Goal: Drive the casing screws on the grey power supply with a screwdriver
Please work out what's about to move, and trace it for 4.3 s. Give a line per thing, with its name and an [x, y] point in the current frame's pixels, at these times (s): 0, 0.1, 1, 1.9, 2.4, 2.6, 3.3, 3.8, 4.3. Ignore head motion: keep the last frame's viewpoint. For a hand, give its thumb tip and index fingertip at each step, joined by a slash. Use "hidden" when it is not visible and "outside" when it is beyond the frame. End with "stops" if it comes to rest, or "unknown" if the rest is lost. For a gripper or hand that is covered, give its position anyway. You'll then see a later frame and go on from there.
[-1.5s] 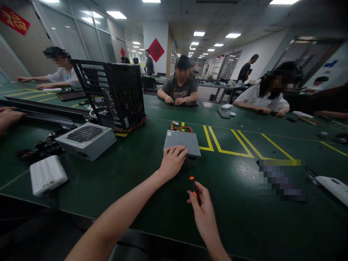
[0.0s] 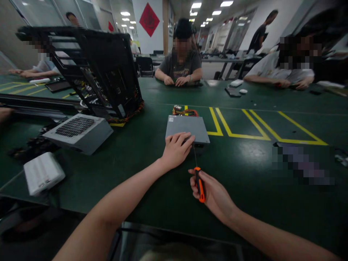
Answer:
orange and black screwdriver: [198, 177] [196, 183] [198, 184] [196, 183] [198, 184] [200, 181] [200, 181] [203, 181] [211, 174]
right hand: [195, 178]/[189, 181] [195, 180]/[192, 180] [197, 180]/[196, 184] [195, 176]/[189, 179] [199, 178]/[191, 180] [196, 179]/[195, 183] [199, 177]/[196, 184] [202, 176]/[200, 184] [210, 178]/[210, 176]

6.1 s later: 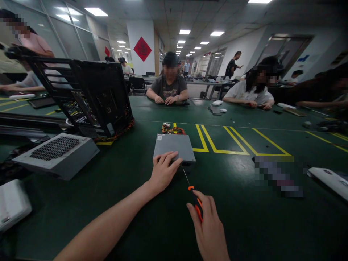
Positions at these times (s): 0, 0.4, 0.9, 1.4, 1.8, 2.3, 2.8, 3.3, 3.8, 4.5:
right hand: [192, 204]/[193, 192] [197, 201]/[192, 192] [192, 208]/[190, 195] [188, 210]/[189, 191] [187, 209]/[183, 200] [193, 208]/[189, 197] [193, 209]/[191, 195] [197, 210]/[193, 196] [200, 209]/[195, 195] [192, 212]/[191, 198]

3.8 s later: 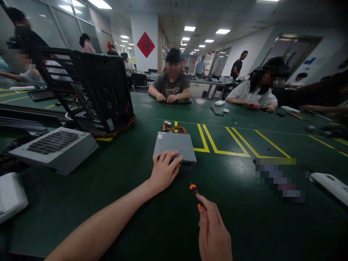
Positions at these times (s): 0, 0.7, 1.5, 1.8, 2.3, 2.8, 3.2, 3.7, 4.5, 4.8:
orange and black screwdriver: [195, 191] [192, 193] [192, 193] [192, 194] [195, 193] [190, 193] [187, 195] [187, 198] stops
right hand: [200, 211]/[196, 196] [192, 214]/[191, 198] [195, 214]/[189, 198] [195, 215]/[189, 200] [197, 210]/[195, 197] [193, 211]/[191, 195] [188, 206]/[187, 202] [188, 199]/[184, 200] [190, 198]/[179, 197] [187, 200]/[183, 200]

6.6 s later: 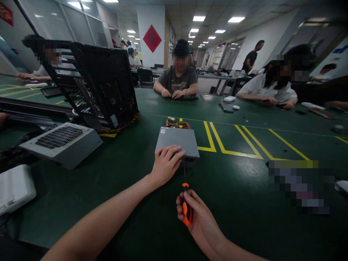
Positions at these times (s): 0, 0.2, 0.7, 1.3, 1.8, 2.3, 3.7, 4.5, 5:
right hand: [185, 192]/[183, 194] [187, 190]/[179, 192] [185, 189]/[181, 191] [183, 191]/[181, 192] [183, 192]/[181, 192] [186, 188]/[178, 189] stops

